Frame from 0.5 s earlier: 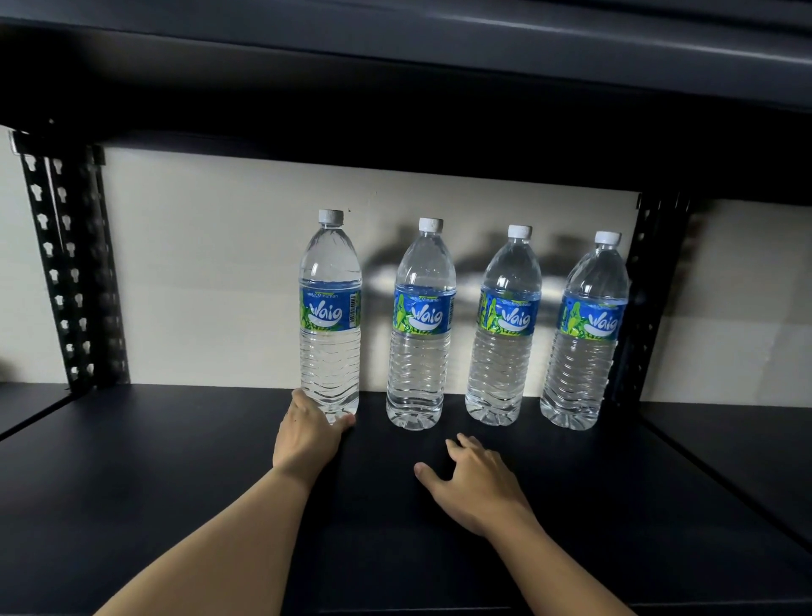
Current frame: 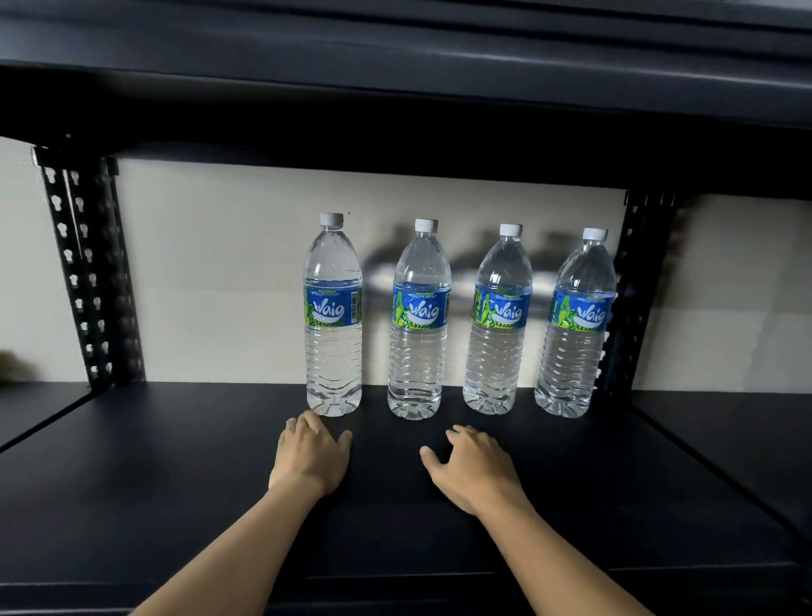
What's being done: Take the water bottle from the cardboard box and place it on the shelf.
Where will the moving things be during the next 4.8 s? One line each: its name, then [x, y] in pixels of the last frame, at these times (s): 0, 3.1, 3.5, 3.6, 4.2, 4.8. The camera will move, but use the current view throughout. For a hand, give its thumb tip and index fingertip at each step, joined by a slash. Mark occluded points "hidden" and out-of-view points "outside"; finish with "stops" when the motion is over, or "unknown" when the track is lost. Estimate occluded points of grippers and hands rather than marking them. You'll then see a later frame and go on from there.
clear water bottle with blue label: hidden outside outside outside outside [120, 395]
left hand: [346, 425]/[316, 423] outside outside outside outside [42, 369]/outside
right hand: [424, 447]/[449, 435] outside outside outside outside [79, 392]/[178, 353]

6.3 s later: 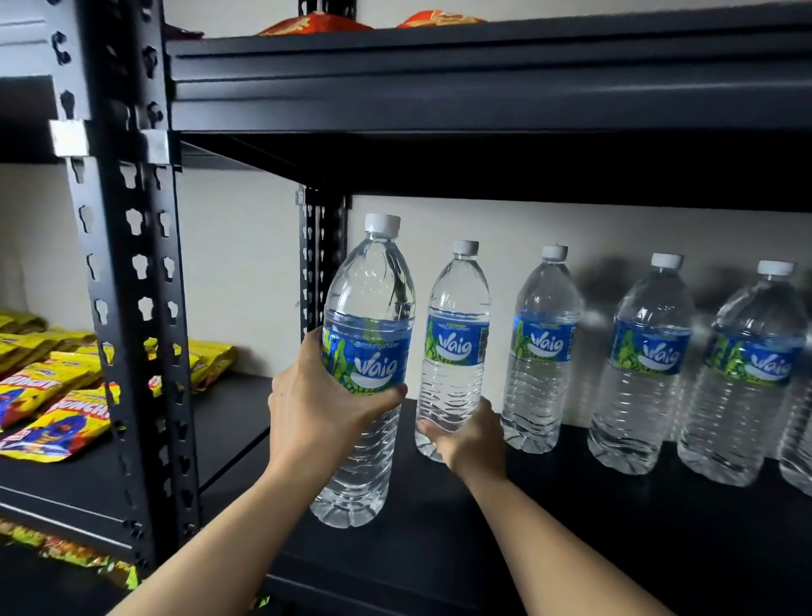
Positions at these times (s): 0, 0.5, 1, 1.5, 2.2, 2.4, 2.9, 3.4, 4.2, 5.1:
clear water bottle with blue label: [363, 373] [360, 362] [364, 352] [361, 347] [361, 338] stops
left hand: [407, 383]/[347, 344] [401, 376]/[343, 341] [405, 359]/[351, 331] [396, 355]/[349, 332] [389, 406]/[350, 389] [388, 397]/[352, 393] [383, 418]/[341, 398] [383, 414]/[343, 406] [376, 438]/[345, 436] outside
right hand: [416, 423]/[460, 404] [424, 407]/[464, 389] [438, 474]/[467, 443] [444, 478]/[468, 446] [448, 476]/[472, 454] [450, 474]/[475, 452] [455, 472]/[476, 453] [456, 472]/[476, 455] [463, 472]/[482, 469] outside

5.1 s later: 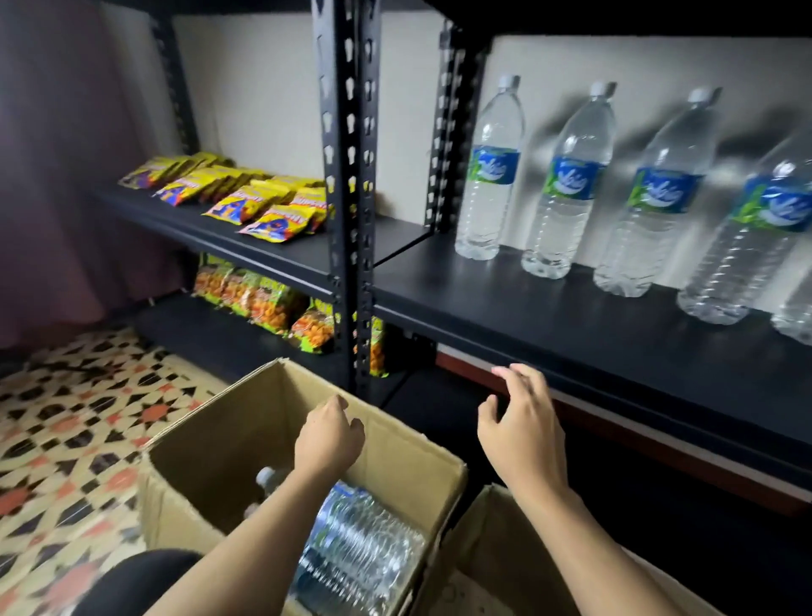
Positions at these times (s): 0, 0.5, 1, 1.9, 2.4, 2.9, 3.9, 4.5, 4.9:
clear water bottle with blue label: [345, 527] [335, 517] [335, 507] [342, 501] [346, 497] [350, 442] outside outside outside
clear water bottle with blue label: hidden [278, 548] [300, 553] [307, 557] [303, 557] [297, 475] outside outside outside
left hand: [352, 416]/[343, 404] [296, 498]/[276, 492] [297, 545]/[273, 567] [319, 536]/[272, 586] [322, 531]/[281, 584] [327, 461]/[283, 485] outside/[797, 209] outside outside
right hand: [489, 400]/[495, 373] [344, 522]/[354, 469] [338, 535]/[346, 496] [342, 532]/[367, 479] [347, 521]/[366, 481] [343, 476]/[376, 437] outside outside outside

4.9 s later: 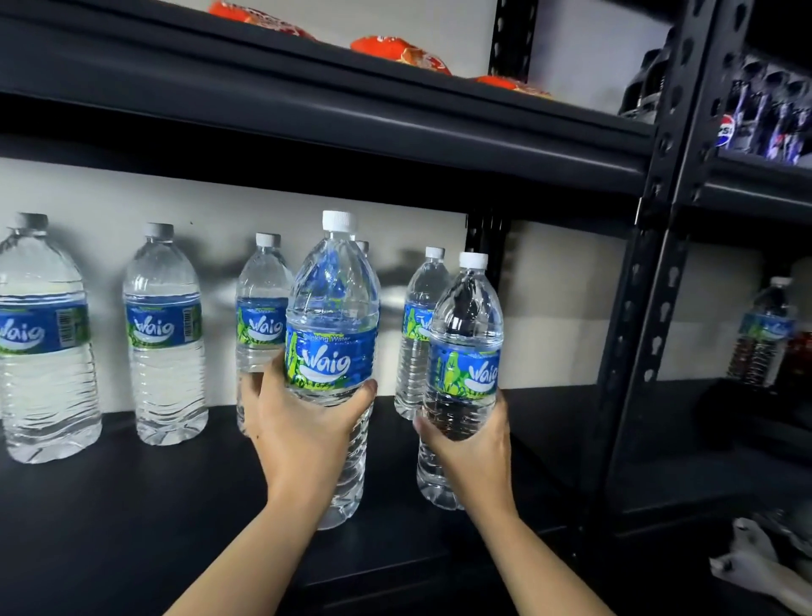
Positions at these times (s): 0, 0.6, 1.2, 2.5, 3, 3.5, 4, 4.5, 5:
clear water bottle with blue label: [462, 381] [448, 357] stops
clear water bottle with blue label: [330, 371] [347, 375] [349, 370] [364, 367] [363, 362] [362, 353] stops
left hand: [372, 378]/[298, 349] [387, 383]/[321, 352] [387, 380]/[330, 351] [412, 389]/[331, 352] [394, 436]/[345, 397] [391, 429]/[344, 401] [391, 438]/[345, 410] [389, 446]/[343, 420] [377, 456]/[317, 435]
right hand: [416, 433]/[479, 389] [412, 429]/[443, 417] [408, 415]/[443, 410] [433, 461]/[465, 438] [430, 463]/[459, 434] [431, 460]/[461, 434] [430, 460]/[461, 434] [430, 460]/[458, 434] [437, 458]/[464, 449]

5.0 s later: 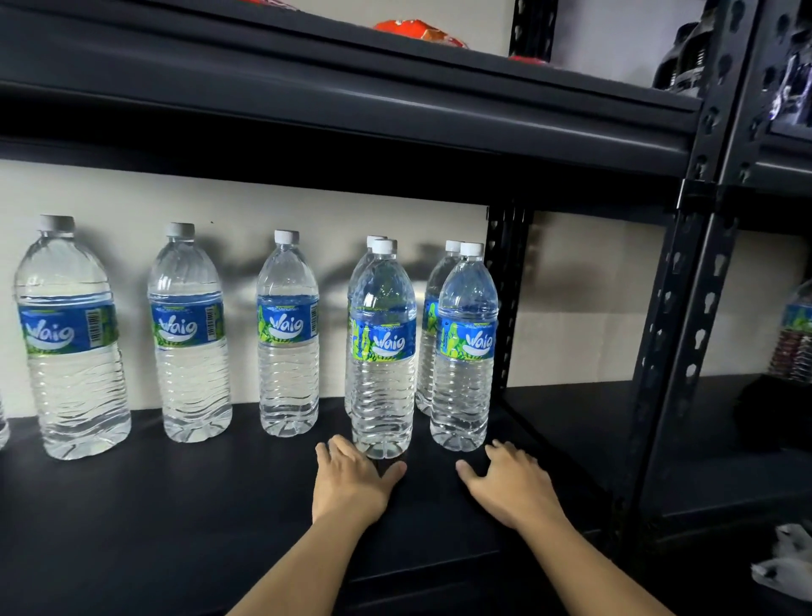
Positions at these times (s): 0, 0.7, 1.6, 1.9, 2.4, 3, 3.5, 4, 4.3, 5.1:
clear water bottle with blue label: hidden hidden outside outside outside outside outside hidden hidden [182, 375]
left hand: [400, 456]/[338, 434] outside unknown
right hand: [462, 458]/[489, 449] outside outside outside outside outside outside unknown

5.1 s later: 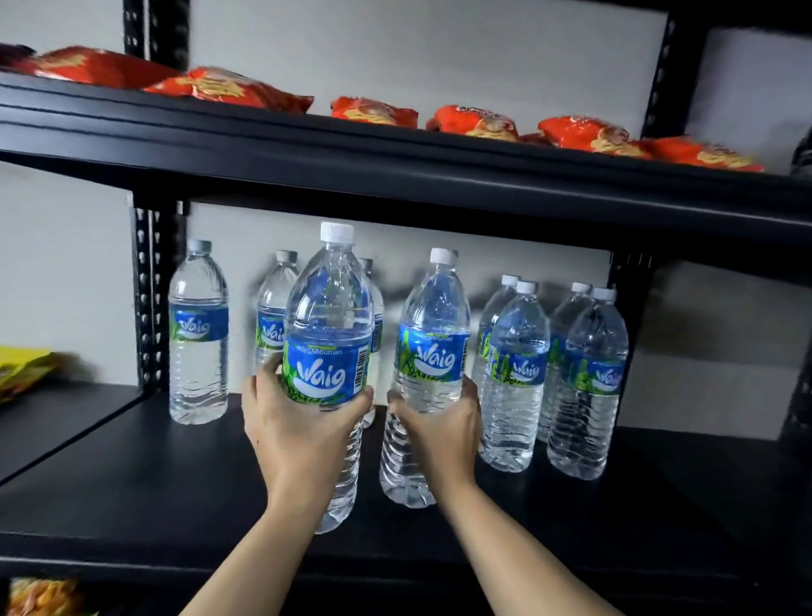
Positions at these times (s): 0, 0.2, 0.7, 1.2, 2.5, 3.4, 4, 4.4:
clear water bottle with blue label: [426, 378] [420, 389] [414, 391] [419, 374] [431, 372] stops
clear water bottle with blue label: [326, 378] [325, 381] [315, 382] [314, 377] [330, 384] [345, 376] [353, 362] [356, 359]
left hand: [367, 390]/[293, 352] [365, 391]/[291, 355] [357, 388]/[279, 355] [353, 385]/[282, 350] [367, 394]/[300, 361] [377, 440]/[319, 381] [372, 435]/[334, 412] [373, 447]/[330, 422]
right hand: [390, 393]/[430, 390] [382, 405]/[434, 387] [378, 471]/[419, 426] [385, 450]/[408, 435] [401, 454]/[422, 440] [410, 462]/[435, 446] [409, 461]/[440, 440] [410, 458]/[440, 440]

